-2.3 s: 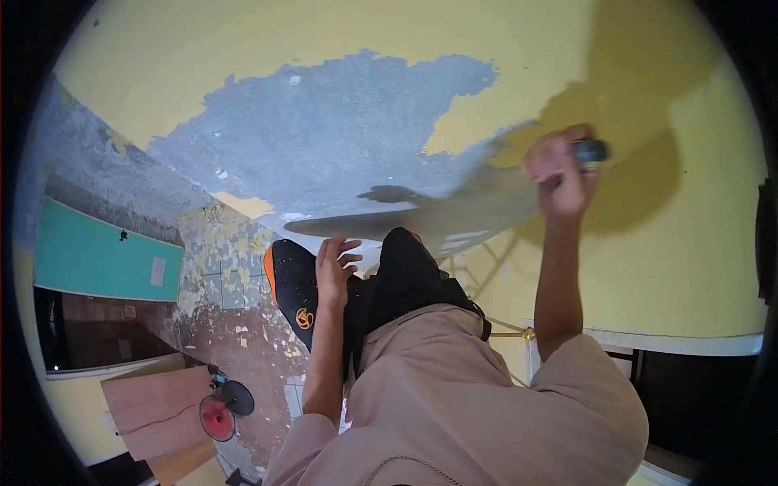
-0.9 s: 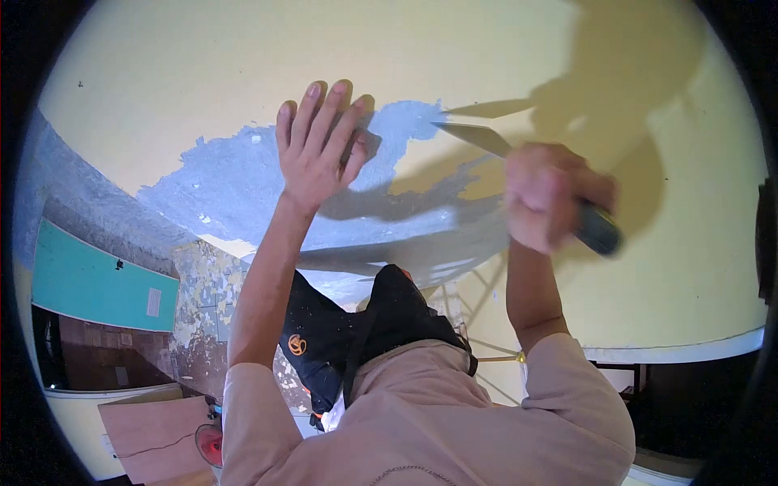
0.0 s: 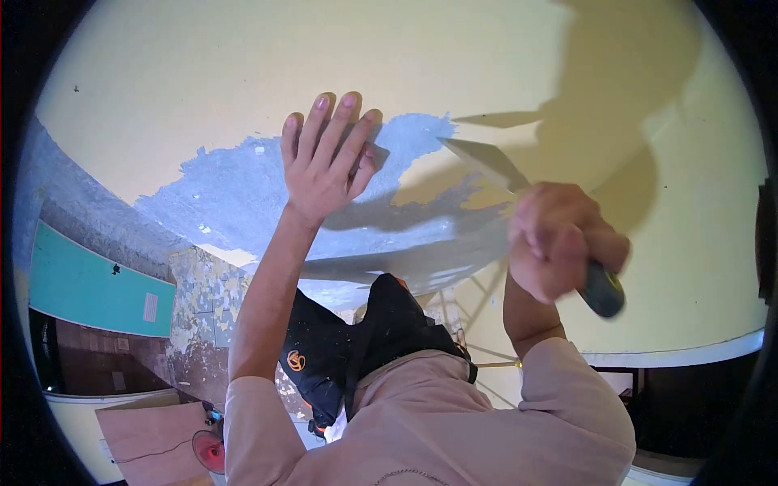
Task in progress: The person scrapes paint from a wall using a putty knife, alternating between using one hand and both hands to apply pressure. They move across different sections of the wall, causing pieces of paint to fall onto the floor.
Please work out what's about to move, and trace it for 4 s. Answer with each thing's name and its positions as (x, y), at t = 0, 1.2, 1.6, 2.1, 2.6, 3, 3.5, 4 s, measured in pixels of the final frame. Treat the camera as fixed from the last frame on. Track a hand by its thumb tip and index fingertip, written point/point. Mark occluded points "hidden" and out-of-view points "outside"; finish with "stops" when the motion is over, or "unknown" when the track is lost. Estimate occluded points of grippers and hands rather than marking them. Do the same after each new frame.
putty knife with grey and yellow handle: (535, 200) (505, 181) (551, 182) (509, 182) (487, 187) (539, 205) (526, 207) (465, 203)
right hand: (546, 211)/(547, 222) (545, 197)/(543, 209) (592, 199)/(564, 212) (522, 183)/(521, 195) (514, 191)/(506, 181) (527, 229)/(540, 224) (534, 241)/(537, 251) (453, 219)/(470, 219)

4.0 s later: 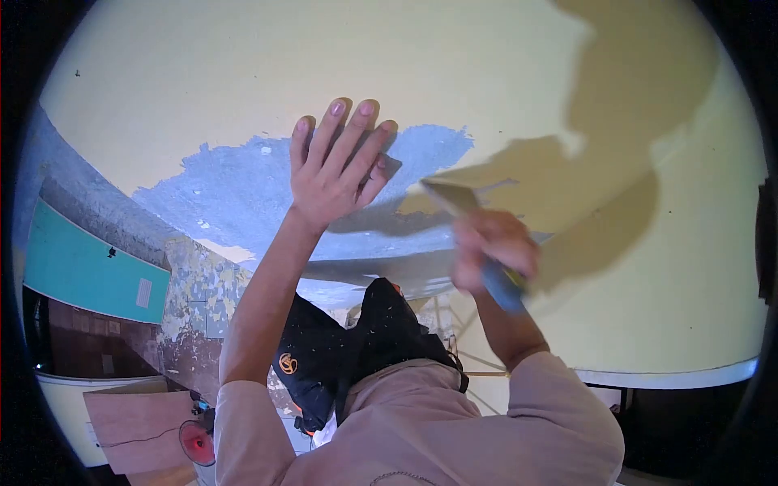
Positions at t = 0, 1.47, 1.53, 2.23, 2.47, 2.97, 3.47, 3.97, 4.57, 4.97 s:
putty knife with grey and yellow handle: (477, 225) (468, 239) (442, 230) (407, 259) (408, 263) (433, 293) (294, 285) (279, 282) (270, 285) (258, 282)
left hand: (378, 157)/(380, 126) (378, 158)/(381, 127) (379, 159)/(382, 129) (374, 160)/(386, 130) (377, 162)/(387, 132) (381, 264)/(350, 235) (270, 259)/(280, 254) (253, 262)/(270, 260) (241, 259)/(261, 264) (239, 262)/(258, 267)
right hand: (464, 240)/(481, 242) (426, 264)/(448, 265) (420, 259)/(442, 260) (393, 253)/(404, 267) (395, 263)/(403, 273) (444, 294)/(448, 293) (291, 313)/(289, 301) (281, 296)/(278, 283) (272, 300)/(269, 283) (262, 295)/(255, 277)

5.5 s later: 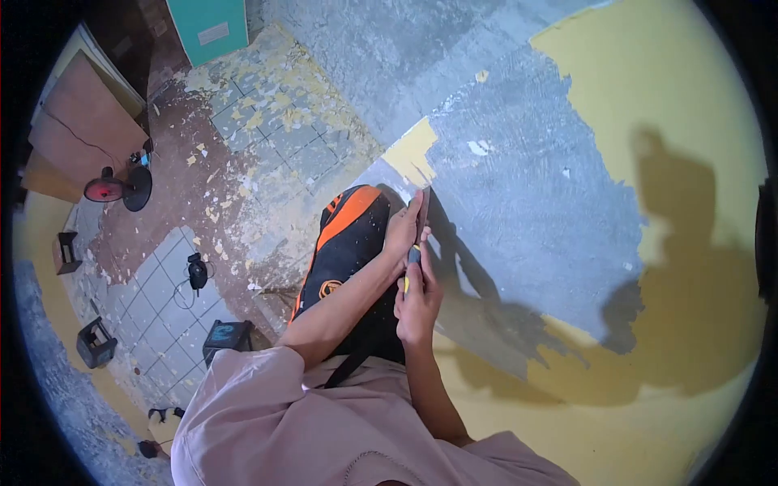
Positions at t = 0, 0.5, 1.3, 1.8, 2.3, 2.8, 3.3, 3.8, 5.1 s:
putty knife with grey and yellow handle: (416, 243) (395, 216) (407, 227) (407, 225) (394, 210) (397, 215) (420, 237) (432, 245) (400, 219)
left hand: (413, 183)/(419, 214) (399, 168)/(406, 200) (407, 168)/(412, 201) (404, 169)/(412, 205) (398, 159)/(403, 195) (406, 158)/(409, 197) (416, 190)/(426, 209) (432, 190)/(438, 211) (397, 173)/(406, 189)
right hand: (408, 255)/(419, 231) (396, 238)/(407, 214) (399, 243)/(411, 220) (404, 240)/(413, 216) (391, 234)/(401, 208) (395, 236)/(407, 210) (421, 259)/(426, 234) (424, 263)/(432, 238) (397, 233)/(407, 207)

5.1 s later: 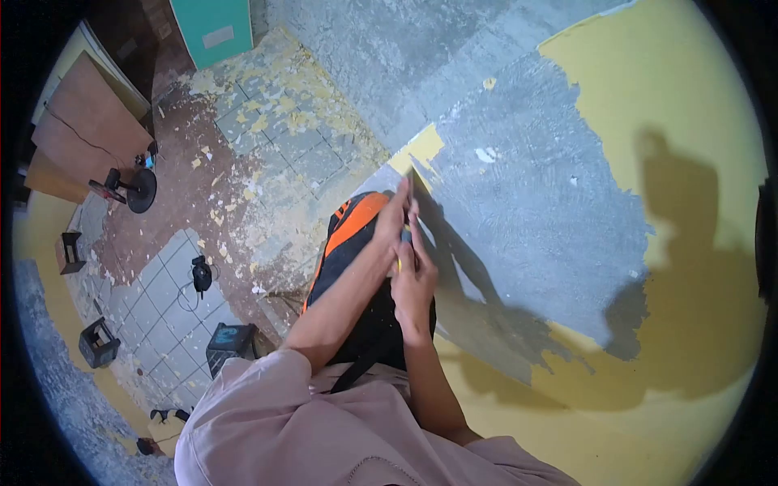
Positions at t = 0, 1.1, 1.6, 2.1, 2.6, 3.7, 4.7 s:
putty knife with grey and yellow handle: (406, 226) (396, 206) (410, 227) (401, 217) (394, 207) (467, 311) (411, 222)
left hand: (403, 179)/(412, 196) (396, 157)/(406, 180) (408, 173)/(418, 196) (403, 168)/(413, 193) (393, 160)/(402, 187) (412, 192)/(397, 183) (411, 186)/(420, 204)
right hand: (404, 240)/(414, 214) (396, 225)/(407, 197) (404, 240)/(415, 213) (401, 235)/(414, 205) (394, 229)/(406, 201) (468, 335)/(474, 311) (410, 244)/(421, 219)

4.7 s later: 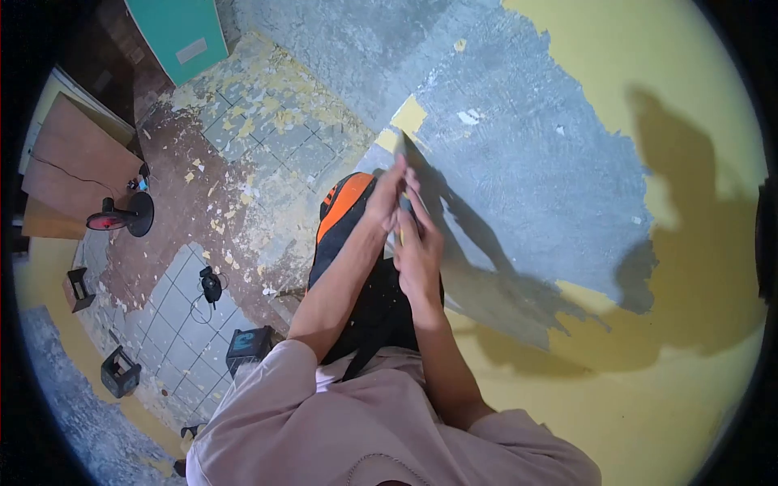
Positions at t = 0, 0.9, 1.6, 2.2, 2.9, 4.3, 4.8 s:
putty knife with grey and yellow handle: (404, 197) (411, 210) (426, 227) (502, 249) (412, 178) (406, 176) (404, 186)
left hand: (399, 161)/(411, 177) (406, 165)/(415, 187) (396, 176)/(419, 182) (413, 199)/(391, 153) (389, 195)/(394, 154) (395, 211)/(403, 180) (372, 199)/(397, 173)
right hand: (405, 218)/(413, 192) (404, 228)/(413, 202) (414, 277)/(423, 258) (457, 263)/(488, 273) (363, 196)/(380, 212) (341, 198)/(364, 209) (335, 204)/(353, 212)

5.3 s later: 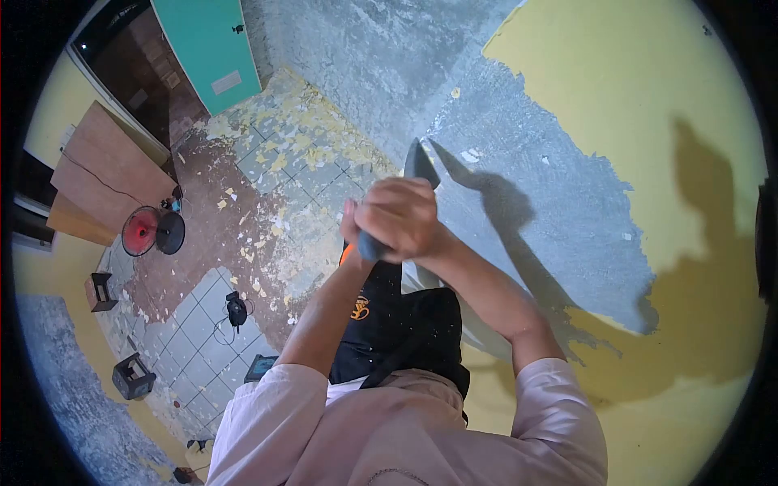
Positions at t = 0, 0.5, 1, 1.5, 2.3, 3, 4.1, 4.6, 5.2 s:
putty knife with grey and yellow handle: (402, 198) (413, 202) (398, 201) (405, 199) (405, 217) (393, 201) (404, 202) (406, 205) (401, 195)
left hand: (364, 223)/(385, 210) (390, 209)/(399, 207) (380, 223)/(401, 214) (389, 215)/(402, 207) (350, 223)/(371, 228) (362, 205)/(382, 207) (355, 214)/(374, 213) stops
right hand: (344, 221)/(358, 218) (360, 248)/(369, 233) (352, 243)/(358, 227) (356, 229)/(364, 218) (350, 238)/(362, 224) (339, 224)/(352, 212) (354, 241)/(364, 232) (357, 243)/(361, 226) (354, 213)/(370, 208)

